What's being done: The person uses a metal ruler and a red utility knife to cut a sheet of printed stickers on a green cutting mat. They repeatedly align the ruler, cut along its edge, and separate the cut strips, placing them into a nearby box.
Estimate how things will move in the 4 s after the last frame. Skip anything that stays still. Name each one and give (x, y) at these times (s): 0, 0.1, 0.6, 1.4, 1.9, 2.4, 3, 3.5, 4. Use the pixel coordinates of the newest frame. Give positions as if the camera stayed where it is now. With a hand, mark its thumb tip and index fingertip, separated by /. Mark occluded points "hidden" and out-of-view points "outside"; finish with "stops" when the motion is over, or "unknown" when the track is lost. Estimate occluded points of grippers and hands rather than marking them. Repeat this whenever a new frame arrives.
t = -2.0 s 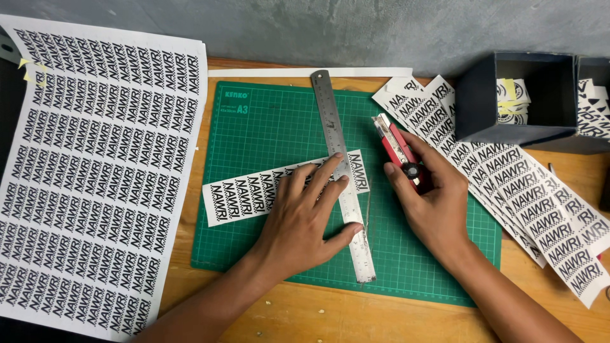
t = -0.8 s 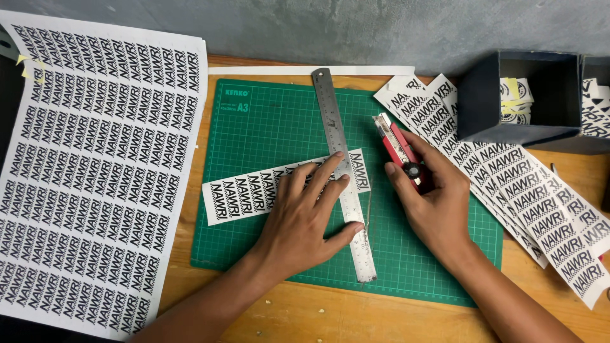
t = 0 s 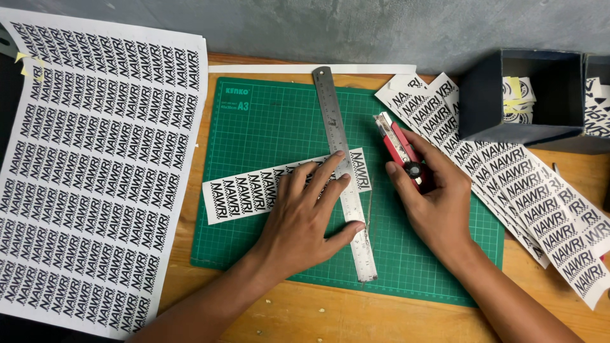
red utility knife: (401, 152) (401, 152) (401, 151) (402, 153) (380, 160) (385, 161) (366, 174) (361, 174) (357, 171)
right hand: (391, 165)/(400, 132) (391, 165)/(400, 132) (390, 164)/(399, 131) (390, 165)/(400, 130) (363, 187)/(384, 138) (386, 180)/(388, 148) (372, 200)/(369, 154) (370, 199)/(363, 153) (374, 196)/(360, 154)

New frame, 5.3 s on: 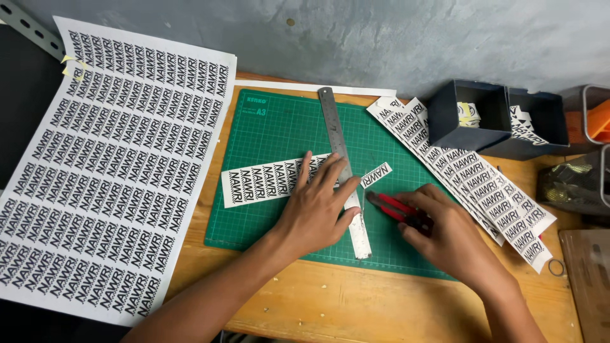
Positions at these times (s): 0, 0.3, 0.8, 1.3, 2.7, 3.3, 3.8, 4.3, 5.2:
red utility knife: (400, 212) (395, 215) (398, 216) (398, 216) (398, 216) (397, 177) stops
single NAWRI sticker: (376, 175) (376, 175) (383, 166) (419, 156) (464, 165) hidden hidden hidden hidden
left hand: (359, 209)/(358, 181) (360, 209)/(358, 186) (367, 207)/(360, 178) (350, 183)/(344, 193) (481, 175)/(464, 163) (362, 186)/(358, 189) (359, 182)/(355, 198) (370, 201)/(364, 201) (348, 210)/(339, 158)
right hand: (406, 228)/(395, 205) (395, 196)/(392, 180) (396, 168)/(397, 163) (428, 180)/(423, 168) (440, 184)/(439, 177) (402, 196)/(413, 180) (395, 196)/(408, 179) stops

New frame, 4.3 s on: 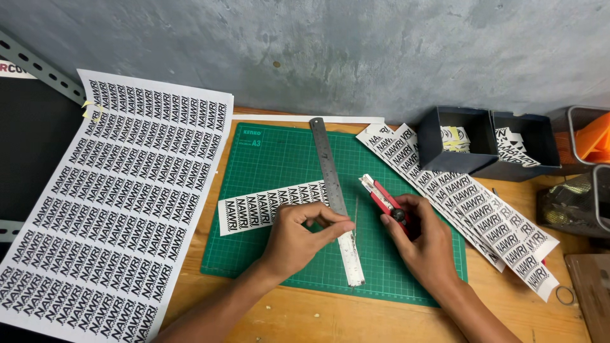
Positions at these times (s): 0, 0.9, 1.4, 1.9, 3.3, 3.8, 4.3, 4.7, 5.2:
metal ruler: (335, 199) (331, 202) (332, 202) (329, 209) stops
red utility knife: (385, 202) (387, 202) (381, 199) (357, 184) (367, 181) stops
left hand: (353, 227)/(347, 227) (338, 236)/(327, 185) (351, 247)/(324, 180) (345, 252)/(322, 186) (345, 244)/(326, 182) stops
right hand: (384, 220)/(396, 203) (385, 220)/(396, 203) (378, 216)/(392, 198) (343, 203)/(359, 172) (355, 192)/(364, 170) stops

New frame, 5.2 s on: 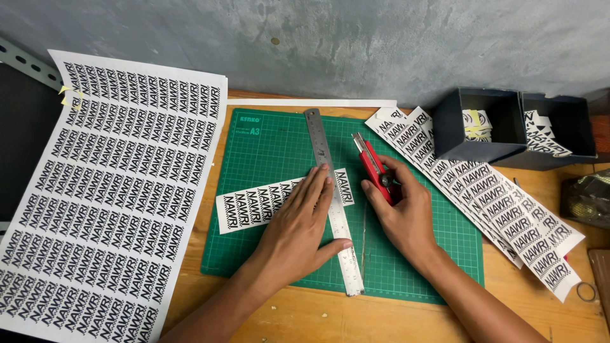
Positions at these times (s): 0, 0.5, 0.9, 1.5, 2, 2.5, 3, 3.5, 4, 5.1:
red utility knife: (376, 170) (375, 169) (375, 169) (375, 169) (374, 169) (378, 164) (350, 189) (340, 188) (342, 201) (380, 178)
left hand: (353, 242)/(333, 178) (352, 242)/(335, 186) (352, 242)/(335, 185) (352, 242)/(334, 185) (353, 242)/(334, 184) (350, 239)/(335, 191) (346, 244)/(332, 192) (345, 244)/(331, 195) (345, 243)/(331, 197) (341, 244)/(336, 195)
right hand: (365, 184)/(374, 160) (365, 184)/(374, 160) (364, 184)/(374, 160) (364, 184)/(373, 160) (364, 185)/(373, 160) (369, 180)/(381, 162) (357, 210)/(351, 172) (356, 215)/(343, 174) (360, 228)/(346, 186) (384, 197)/(386, 167)

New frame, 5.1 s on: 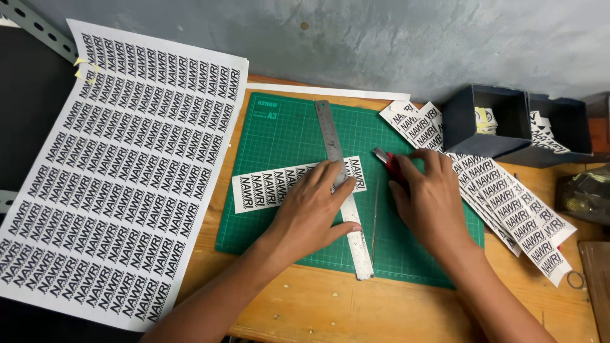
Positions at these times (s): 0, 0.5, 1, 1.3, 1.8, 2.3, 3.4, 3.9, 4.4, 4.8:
red utility knife: (395, 168) (426, 184) (426, 184) (426, 184) (426, 184) (426, 184) (426, 184) (425, 181) (397, 157) (363, 165)
single NAWRI sticker: (356, 174) (356, 174) (356, 173) (353, 174) (367, 163) (382, 183) (543, 191) hidden hidden hidden
left hand: (354, 229)/(352, 182) (357, 230)/(347, 179) (358, 229)/(348, 179) (356, 229)/(348, 177) (367, 195)/(357, 168) (375, 180)/(368, 178) (573, 189)/(571, 138) (407, 207)/(412, 159) (362, 222)/(340, 161) (349, 218)/(338, 164)
right hand: (394, 188)/(398, 159) (359, 188)/(343, 145) (356, 185)/(344, 137) (353, 169)/(345, 122) (377, 161)/(383, 124) (398, 197)/(404, 183) (563, 178)/(584, 146) (422, 193)/(427, 169) (396, 182)/(404, 155) (357, 182)/(363, 153)

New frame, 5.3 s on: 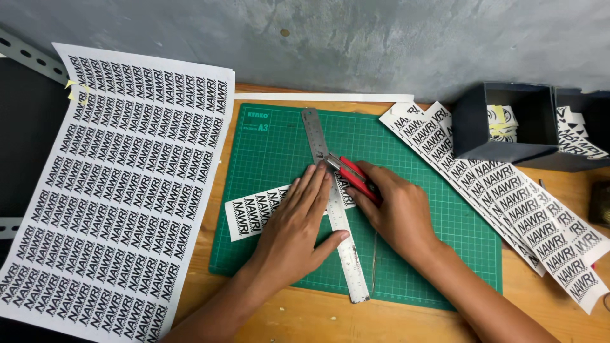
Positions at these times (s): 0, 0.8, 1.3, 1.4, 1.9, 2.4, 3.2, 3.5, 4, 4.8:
red utility knife: (355, 178) (357, 179) (367, 171) (367, 171) (368, 169) (369, 170) (378, 164) stops
right hand: (350, 191)/(357, 164) (352, 191)/(355, 165) (357, 182)/(357, 164) (357, 181)/(357, 164) (358, 180)/(358, 165) (359, 180)/(359, 163) (376, 182)/(367, 163) (376, 180)/(370, 162) (380, 181)/(374, 163) (370, 177)/(376, 165)

